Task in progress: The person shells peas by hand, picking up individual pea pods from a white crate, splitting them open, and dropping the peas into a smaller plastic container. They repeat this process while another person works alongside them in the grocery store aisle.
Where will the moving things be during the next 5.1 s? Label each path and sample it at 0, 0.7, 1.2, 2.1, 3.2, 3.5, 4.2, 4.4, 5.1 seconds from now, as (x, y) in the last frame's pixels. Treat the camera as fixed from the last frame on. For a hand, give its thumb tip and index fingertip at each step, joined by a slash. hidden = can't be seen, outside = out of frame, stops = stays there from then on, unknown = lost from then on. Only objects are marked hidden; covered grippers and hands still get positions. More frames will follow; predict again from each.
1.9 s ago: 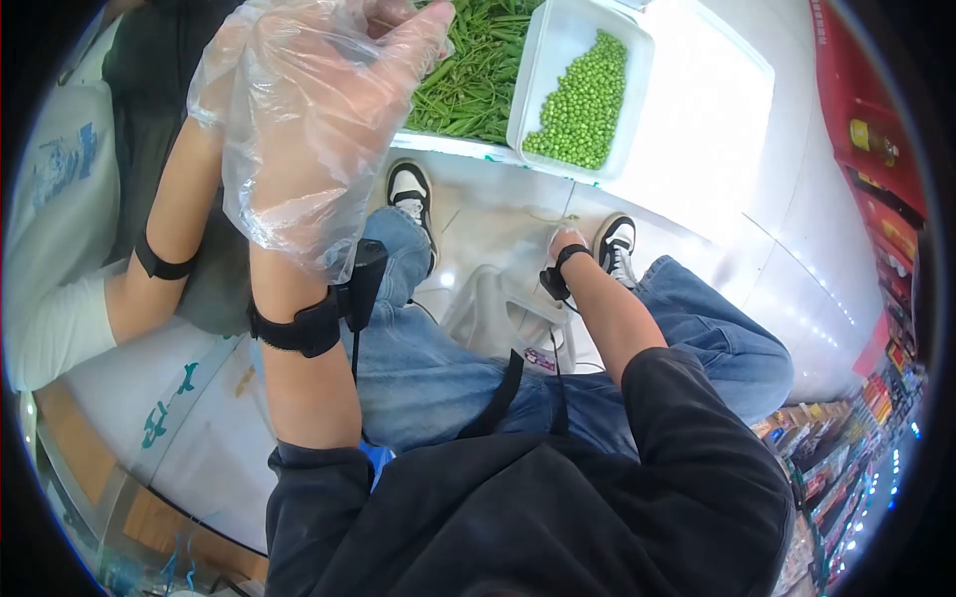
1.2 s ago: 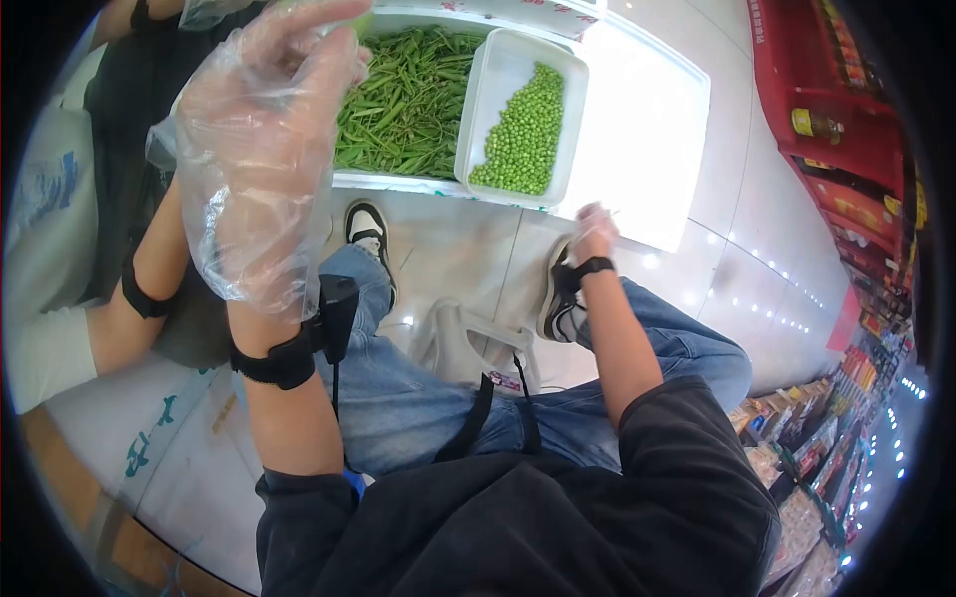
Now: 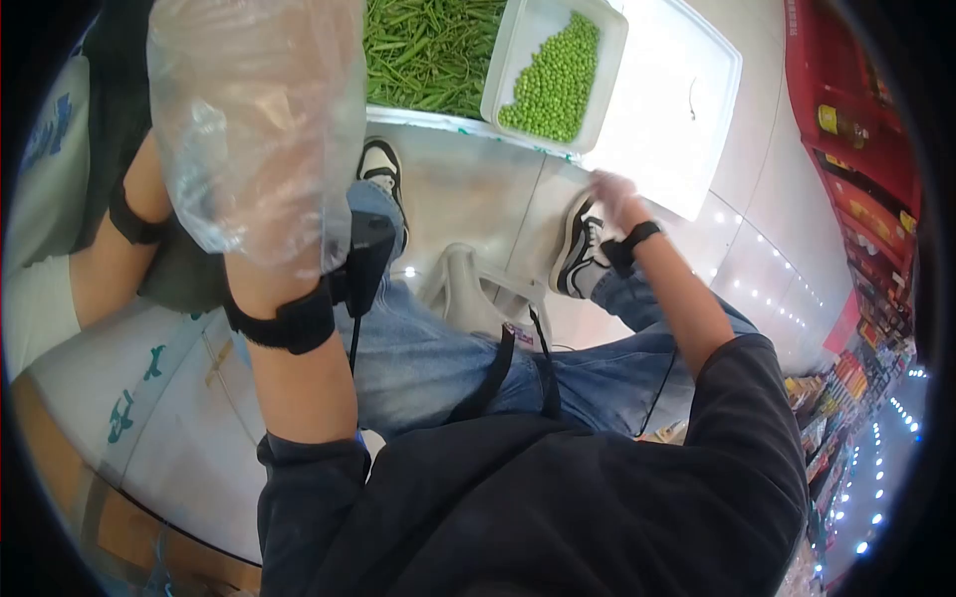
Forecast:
green pea pod: hidden hidden hidden (659, 230) (533, 47) (532, 38) (527, 42) (526, 46) (533, 60)
left hand: outside outside (594, 82)/(611, 74) (645, 236)/(661, 208) (523, 72)/(519, 58) (530, 67)/(524, 59) (531, 65)/(527, 58) (531, 68)/(525, 60) (522, 81)/(521, 64)
right hand: (588, 179)/(586, 178) (485, 305)/(501, 331) (501, 241)/(516, 261) (669, 183)/(627, 177) (533, 56)/(532, 54) (534, 49)/(535, 50) (543, 37)/(530, 36) (543, 42)/(531, 44) (540, 56)/(535, 59)

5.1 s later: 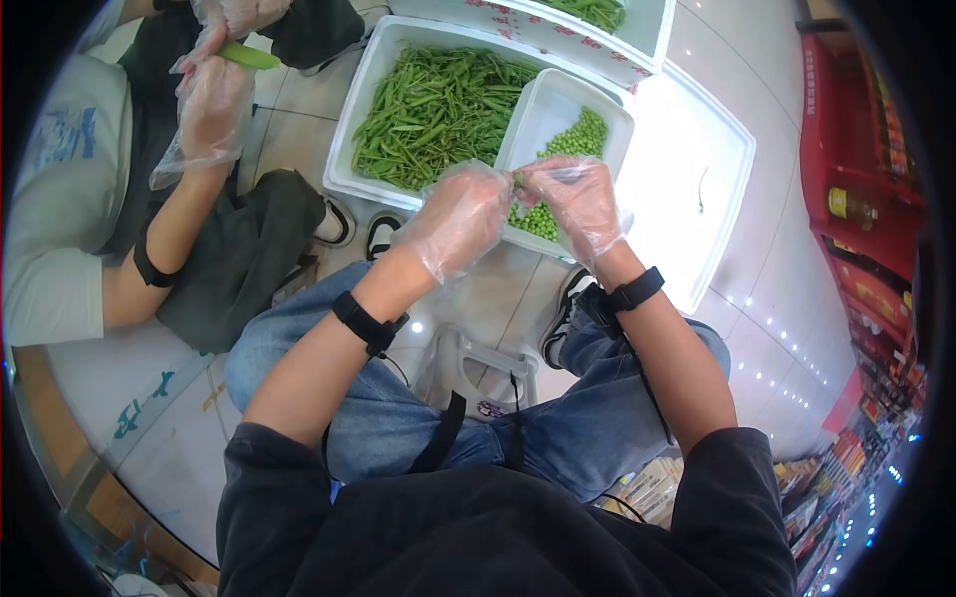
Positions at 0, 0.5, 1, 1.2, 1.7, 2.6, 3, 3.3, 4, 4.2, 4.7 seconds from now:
green pea pod: (518, 179) (515, 179) (511, 181) (514, 175) (517, 159) (530, 185) (507, 176) (516, 174) (518, 183) (535, 184) (578, 186)
left hand: (506, 200)/(507, 182) (507, 195)/(505, 185) (501, 196)/(503, 188) (507, 190)/(514, 177) (522, 179)/(522, 181) (527, 170)/(532, 189) (510, 151)/(520, 169) (512, 153)/(525, 169) (524, 156)/(534, 177) (535, 162)/(543, 181) (558, 161)/(565, 174)
right hand: (524, 178)/(521, 178) (533, 171)/(525, 174) (524, 175)/(520, 175) (531, 166)/(527, 166) (542, 151)/(530, 155) (541, 155)/(537, 163) (524, 174)/(530, 177) (536, 170)/(537, 161) (528, 190)/(530, 173) (542, 192)/(547, 178) (589, 178)/(589, 170)

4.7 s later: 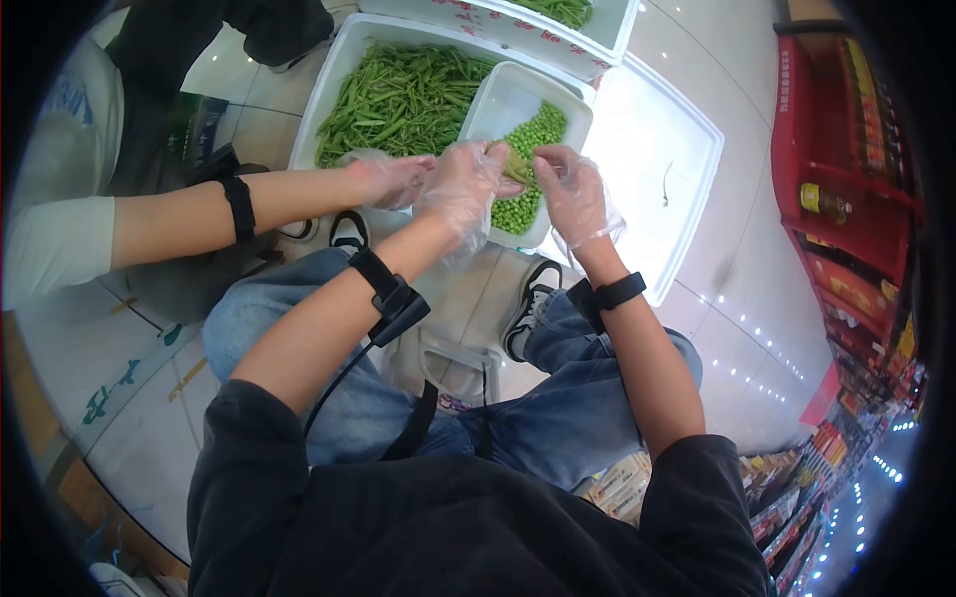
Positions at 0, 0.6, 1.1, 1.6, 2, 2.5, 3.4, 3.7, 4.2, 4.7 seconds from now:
green pea pod: (518, 166) (505, 156) (507, 157) (507, 158) (508, 163) (507, 156) (626, 210) stops
left hand: (507, 147)/(517, 161) (495, 140)/(509, 150) (495, 139)/(508, 146) (518, 156)/(527, 162) (517, 177)/(530, 170) (501, 167)/(505, 158) (510, 155)/(506, 143) (537, 224)/(531, 213) (457, 207)/(461, 206) (454, 194)/(449, 189)
right hand: (539, 164)/(540, 157) (522, 179)/(514, 161) (530, 160)/(530, 159) (523, 173)/(515, 146) (517, 180)/(507, 157) (518, 175)/(522, 165) (450, 173)/(446, 174) (453, 153)/(491, 131) (401, 185)/(405, 186) (400, 178)/(402, 172)

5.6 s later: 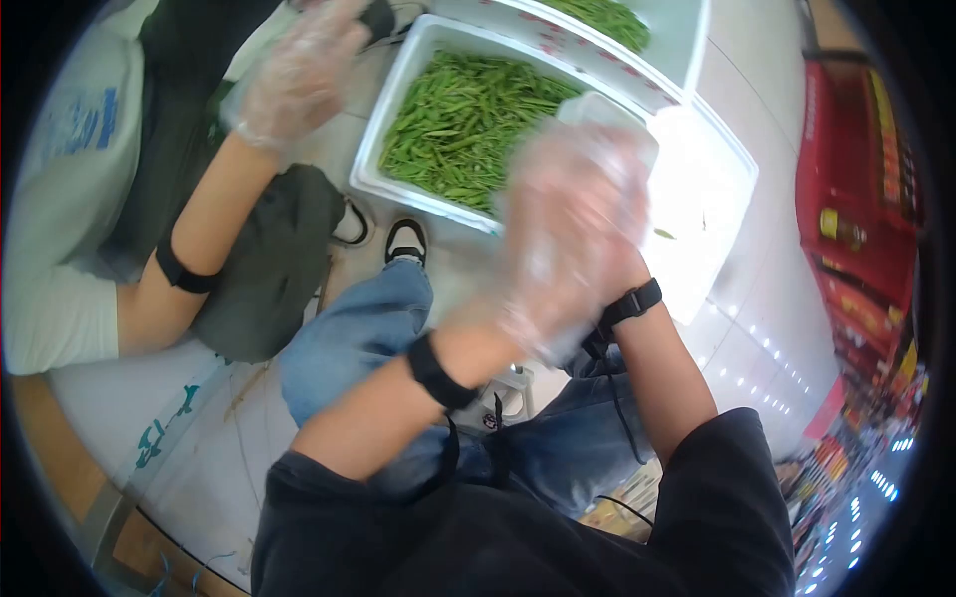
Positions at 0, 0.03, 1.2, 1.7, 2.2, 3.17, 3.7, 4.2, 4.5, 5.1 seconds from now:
green pea pod: hidden hidden (638, 200) (638, 203) (633, 223) (633, 227) (638, 221) (635, 230) (635, 233) (631, 215)
left hand: (628, 170)/(633, 142) (618, 162)/(622, 132) (644, 221)/(631, 203) (643, 219)/(633, 197) (636, 236)/(635, 213) (633, 244)/(622, 237) (645, 238)/(642, 228) (640, 241)/(633, 230) (638, 228)/(634, 222) (628, 213)/(630, 207)
right hand: (556, 162)/(539, 153) (565, 167)/(547, 158) (638, 234)/(644, 222) (634, 233)/(636, 221) (651, 233)/(648, 222) (647, 235)/(636, 229) (650, 229)/(637, 223) (644, 232)/(638, 231) (655, 225)/(643, 223) (639, 234)/(642, 222)

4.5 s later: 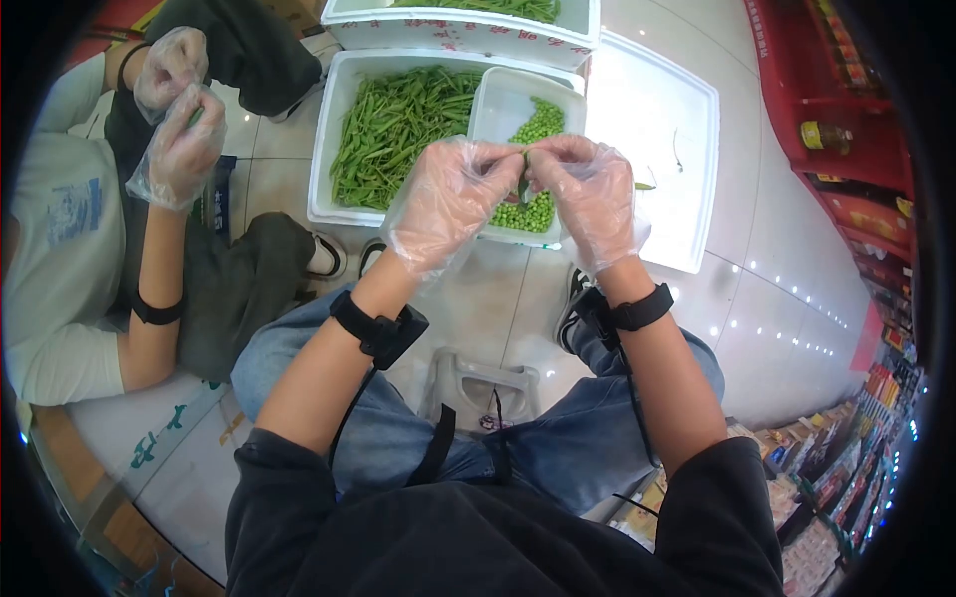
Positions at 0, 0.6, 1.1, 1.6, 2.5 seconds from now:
green pea pod: (524, 173) (511, 156) (514, 155) (542, 155) (527, 159)
left hand: (521, 166)/(525, 164) (504, 154)/(514, 150) (507, 160)/(512, 154) (530, 162)/(525, 148) (520, 172)/(523, 151)
right hand: (539, 157)/(533, 161) (523, 171)/(526, 160) (525, 171)/(525, 155) (541, 166)/(556, 154) (544, 161)/(539, 156)

